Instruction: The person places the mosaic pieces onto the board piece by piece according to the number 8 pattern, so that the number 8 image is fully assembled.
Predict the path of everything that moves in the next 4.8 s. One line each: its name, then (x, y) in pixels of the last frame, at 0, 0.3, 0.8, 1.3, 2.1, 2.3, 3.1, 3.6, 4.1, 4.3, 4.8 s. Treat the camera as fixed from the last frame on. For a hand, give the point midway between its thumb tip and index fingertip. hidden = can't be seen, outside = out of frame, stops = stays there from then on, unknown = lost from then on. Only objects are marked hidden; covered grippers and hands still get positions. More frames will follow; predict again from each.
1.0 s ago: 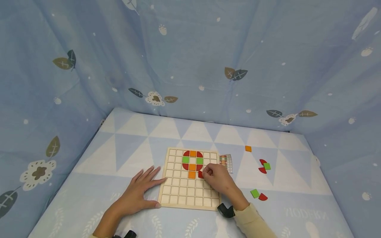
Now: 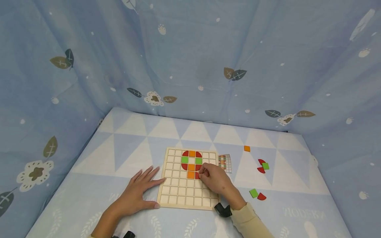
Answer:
green square tile: (254, 193) (254, 193) (254, 193) (254, 193) (254, 194) (252, 193) (244, 188) (212, 183) (200, 182) stops
right hand: (199, 176) (199, 177) (222, 181) (252, 190) (252, 197) (253, 196) (247, 189) (214, 182) (201, 181) stops

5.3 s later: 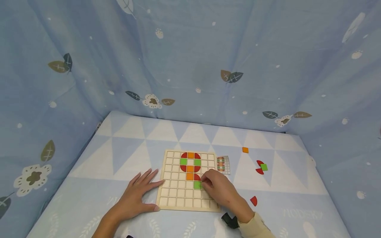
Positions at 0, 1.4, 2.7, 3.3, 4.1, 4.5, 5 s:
red quarter-circle tile: (254, 201) (254, 199) (246, 198) (246, 197) (215, 191) (199, 192) (196, 192)
right hand: (200, 183) (253, 205) (244, 202) (245, 201) (216, 192) (199, 191) (196, 190)

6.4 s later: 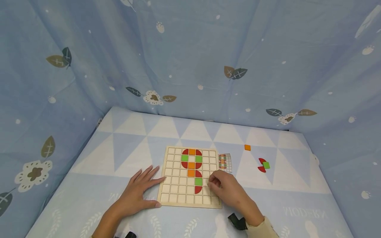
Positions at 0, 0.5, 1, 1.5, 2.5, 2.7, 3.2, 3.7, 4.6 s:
orange square tile: (248, 147) (248, 147) (248, 147) (248, 147) (248, 147) (248, 147) (248, 147) (248, 147) (247, 156)
red quarter-circle tile: (261, 160) (261, 160) (261, 160) (261, 160) (261, 160) (261, 160) (262, 160) (259, 161) (252, 163)
right hand: (207, 185) (238, 172) (265, 166) (265, 167) (267, 167) (265, 164) (261, 162) (249, 150) (249, 157)

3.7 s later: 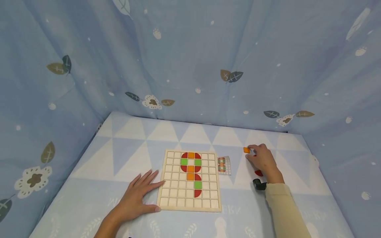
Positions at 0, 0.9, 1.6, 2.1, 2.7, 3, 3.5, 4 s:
orange square tile: (246, 150) (246, 158) (222, 167) (201, 181) (189, 193) stops
red quarter-circle tile: (258, 163) (250, 164) stops
right hand: (248, 152) (248, 159) (224, 167) (201, 181) (188, 192) (188, 192) (193, 190) (221, 177)

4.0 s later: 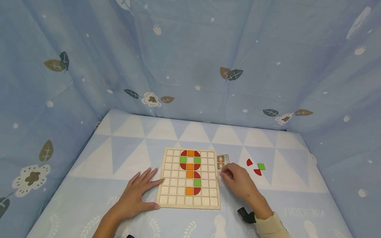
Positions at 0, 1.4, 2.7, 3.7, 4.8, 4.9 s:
red quarter-circle tile: (249, 163) (247, 163) (191, 183) (180, 189) stops
right hand: (220, 175) (248, 166) (191, 183) (179, 191) (250, 164) (255, 164)

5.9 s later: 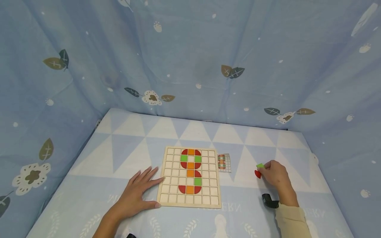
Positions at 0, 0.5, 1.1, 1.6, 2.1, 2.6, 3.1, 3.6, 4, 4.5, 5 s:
green square tile: (260, 166) (252, 166) (212, 166) (187, 177) (183, 180) stops
right hand: (262, 170) (254, 166) (213, 166) (187, 176) (182, 179) (182, 180) (188, 176) (207, 175) (232, 170) (256, 173) (257, 177)

